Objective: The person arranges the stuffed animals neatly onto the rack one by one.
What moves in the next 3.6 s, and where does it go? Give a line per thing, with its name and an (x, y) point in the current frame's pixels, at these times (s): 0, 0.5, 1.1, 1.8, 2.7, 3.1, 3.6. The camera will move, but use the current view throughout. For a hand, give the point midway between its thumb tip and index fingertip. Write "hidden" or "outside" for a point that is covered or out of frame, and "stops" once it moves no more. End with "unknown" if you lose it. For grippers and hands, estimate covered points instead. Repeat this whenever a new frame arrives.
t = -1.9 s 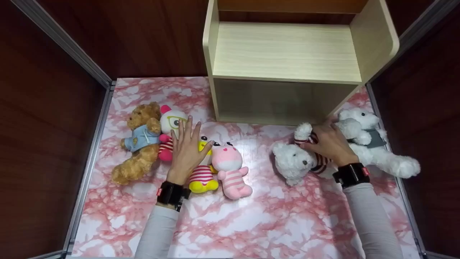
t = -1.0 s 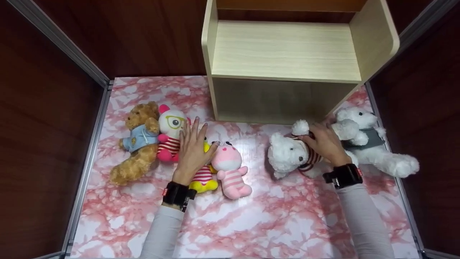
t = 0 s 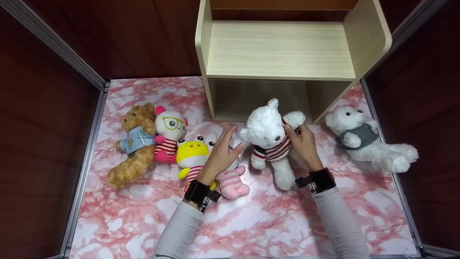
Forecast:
white teddy bear in striped sweater: (273, 145) (267, 141) (262, 139) (260, 138) (283, 123) (291, 103) (292, 93)
right hand: (291, 124) (287, 122) (283, 121) (276, 129) (293, 120) (304, 101) (304, 90)

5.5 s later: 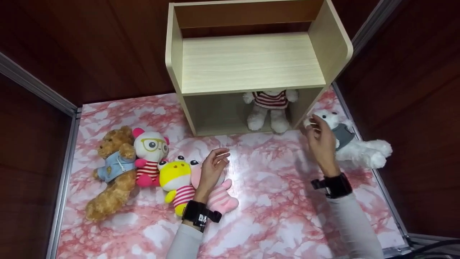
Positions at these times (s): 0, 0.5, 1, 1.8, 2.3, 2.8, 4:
white teddy bear in gray-green sweater: (343, 139) (341, 139) (343, 141) (330, 148) (303, 157) (276, 152) (258, 147)
left hand: (231, 152) (233, 153) (233, 153) (237, 149) (248, 147) (252, 137) (237, 128)
right hand: (314, 119) (343, 134) (343, 139) (331, 147) (306, 156) (280, 151) (262, 148)

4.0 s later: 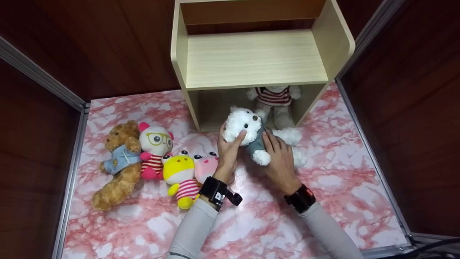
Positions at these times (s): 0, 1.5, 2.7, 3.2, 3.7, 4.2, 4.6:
white teddy bear in gray-green sweater: (260, 142) (246, 146) (249, 134) (248, 131) (242, 126) (237, 117) (240, 107)
left hand: (239, 123) (233, 118) (230, 123) (239, 132) (234, 129) (227, 125) (226, 125)
right hand: (264, 143) (260, 136) (259, 130) (258, 128) (253, 125) (250, 116) (253, 104)

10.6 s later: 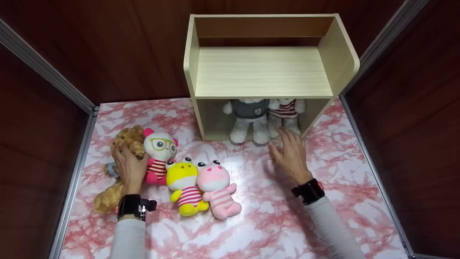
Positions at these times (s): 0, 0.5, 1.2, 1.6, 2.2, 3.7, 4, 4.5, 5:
brown teddy bear in blue hoodie: (122, 167) (119, 167) (114, 167) (119, 154) (156, 148) (208, 150) (210, 150) (213, 151) (229, 146)
left hand: (139, 145) (134, 147) (123, 152) (131, 143) (173, 146) (226, 153) (230, 155) (233, 158) (235, 156)
right hand: (277, 133) (276, 134) (277, 135) (276, 133) (271, 133) (253, 133) (251, 133) (251, 136) (266, 130)

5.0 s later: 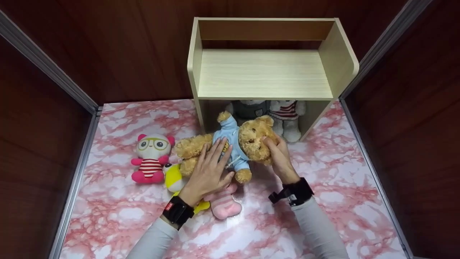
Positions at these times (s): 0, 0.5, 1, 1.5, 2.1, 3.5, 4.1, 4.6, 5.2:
brown teddy bear in blue hoodie: (230, 146) (238, 144) (242, 158) (231, 154) (229, 152) (227, 122) (224, 120) stops
left hand: (236, 156) (224, 143) (233, 150) (226, 153) (225, 151) (214, 151) (219, 154) (226, 152) (237, 135)
right hand: (267, 131) (275, 125) (269, 127) (265, 122) (242, 150) (239, 120) (237, 114) stops

